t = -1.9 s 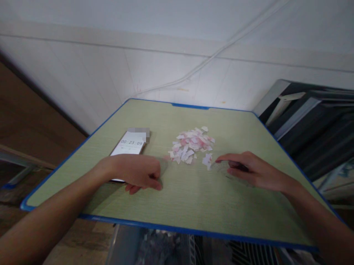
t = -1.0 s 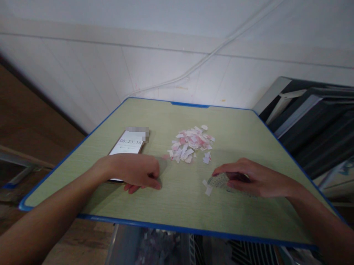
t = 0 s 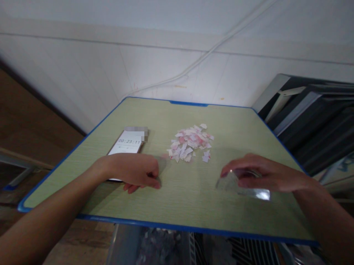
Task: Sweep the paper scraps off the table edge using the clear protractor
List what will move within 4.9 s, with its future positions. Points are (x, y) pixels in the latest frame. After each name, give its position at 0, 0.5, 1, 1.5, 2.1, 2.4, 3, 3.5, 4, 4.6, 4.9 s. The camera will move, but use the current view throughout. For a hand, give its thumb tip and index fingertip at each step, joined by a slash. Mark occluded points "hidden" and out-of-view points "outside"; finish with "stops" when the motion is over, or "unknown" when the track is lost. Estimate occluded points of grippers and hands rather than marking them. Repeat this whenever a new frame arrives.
clear plastic protractor: (238, 185) (223, 171) (232, 166) (225, 166) (225, 179) (223, 170) (222, 169) (223, 168) (229, 168) (226, 174) (229, 180)
small bunch of paper scraps: (206, 156) (199, 164) (198, 165) (198, 165) (201, 171) (200, 171) (199, 171) (200, 173) (200, 173) (203, 175) (209, 186)
right hand: (234, 182)/(220, 178) (220, 167)/(211, 162) (225, 161)/(217, 159) (220, 161)/(212, 157) (219, 174)/(208, 170) (218, 167)/(209, 163) (219, 166)/(209, 161) (219, 167)/(207, 161) (224, 164)/(213, 159) (225, 173)/(212, 169) (227, 178)/(214, 177)

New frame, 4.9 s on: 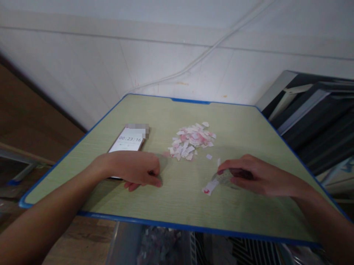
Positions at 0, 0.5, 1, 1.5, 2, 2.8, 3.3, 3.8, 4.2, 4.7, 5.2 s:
clear plastic protractor: (231, 180) (231, 167) (229, 167) (229, 185) (229, 212) (225, 162) (190, 205) (186, 207) (186, 226) (195, 183) (211, 163)
small bunch of paper scraps: (211, 185) (217, 196) (217, 196) (218, 206) (224, 233) hidden hidden hidden hidden hidden hidden
right hand: (229, 178)/(216, 176) (227, 166)/(215, 162) (225, 166)/(214, 160) (226, 185)/(211, 180) (229, 214)/(211, 209) (221, 159)/(212, 152) (195, 205)/(180, 192) (190, 213)/(177, 196) (189, 230)/(174, 215) (200, 182)/(189, 172) (216, 159)/(204, 153)

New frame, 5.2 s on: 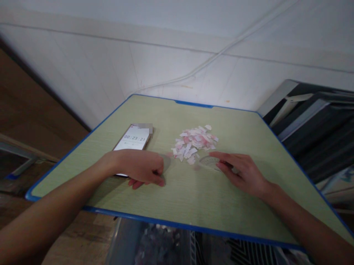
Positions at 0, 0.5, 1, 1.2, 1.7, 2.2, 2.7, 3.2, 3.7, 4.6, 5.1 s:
clear plastic protractor: (213, 165) (212, 169) (205, 168) (207, 171) (192, 193) (210, 163) (200, 167) (199, 171) (200, 169) (215, 165) (214, 163)
right hand: (217, 161)/(206, 155) (217, 166)/(208, 161) (210, 171)/(200, 162) (214, 169)/(205, 161) (202, 188)/(189, 182) (214, 164)/(205, 155) (206, 169)/(196, 160) (203, 171)/(193, 163) (204, 168)/(195, 160) (218, 165)/(208, 158) (218, 160)/(209, 153)

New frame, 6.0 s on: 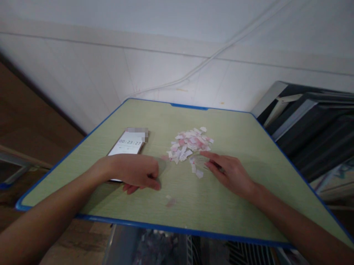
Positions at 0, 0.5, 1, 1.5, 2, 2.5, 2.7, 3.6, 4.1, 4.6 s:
clear plastic protractor: (204, 162) (209, 162) (211, 188) (199, 198) (225, 218) (231, 222) (234, 224) (201, 182) (174, 210) (173, 216)
small bunch of paper scraps: (197, 170) (197, 170) (203, 207) (202, 215) (222, 233) (227, 237) (229, 239) hidden hidden hidden
right hand: (209, 162)/(200, 156) (212, 160)/(204, 154) (208, 184)/(200, 182) (198, 195)/(190, 189) (223, 221)/(224, 207) (234, 229)/(237, 213) (238, 235)/(240, 214) (198, 178)/(193, 170) (176, 215)/(169, 205) (174, 221)/(162, 204)

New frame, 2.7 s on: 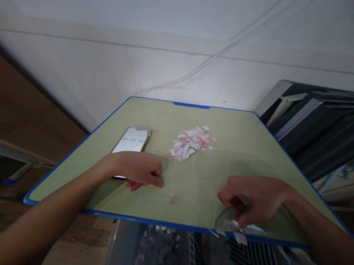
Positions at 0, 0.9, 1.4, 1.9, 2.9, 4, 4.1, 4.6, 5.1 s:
clear plastic protractor: (236, 222) (203, 180) (177, 207) (175, 213) (200, 159) (203, 153) (207, 148) (207, 146) (225, 150)
pile of pink and white paper scraps: (192, 143) (192, 143) (192, 143) (192, 143) (192, 143) (184, 145) stops
right hand: (239, 232)/(242, 212) (200, 177)/(195, 168) (178, 212)/(172, 202) (177, 218)/(164, 201) (199, 160)/(193, 154) (207, 150)/(200, 150) (209, 146)/(203, 146) (208, 145)/(204, 146) (228, 149)/(226, 152)

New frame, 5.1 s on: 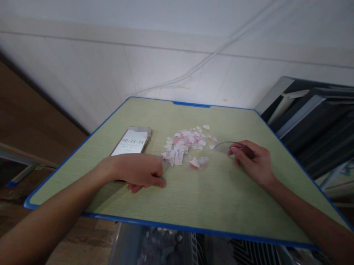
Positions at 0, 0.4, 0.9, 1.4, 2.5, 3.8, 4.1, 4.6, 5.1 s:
clear plastic protractor: (226, 149) (224, 166) (223, 158) (223, 176) (219, 166) (232, 164) (217, 168) (225, 168) (217, 157)
right hand: (229, 149)/(228, 151) (223, 164)/(223, 168) (224, 157)/(222, 160) (220, 171)/(221, 175) (221, 165)/(223, 172) (230, 161)/(233, 167) (220, 165)/(221, 171) (224, 163)/(228, 171) (221, 158)/(221, 162)

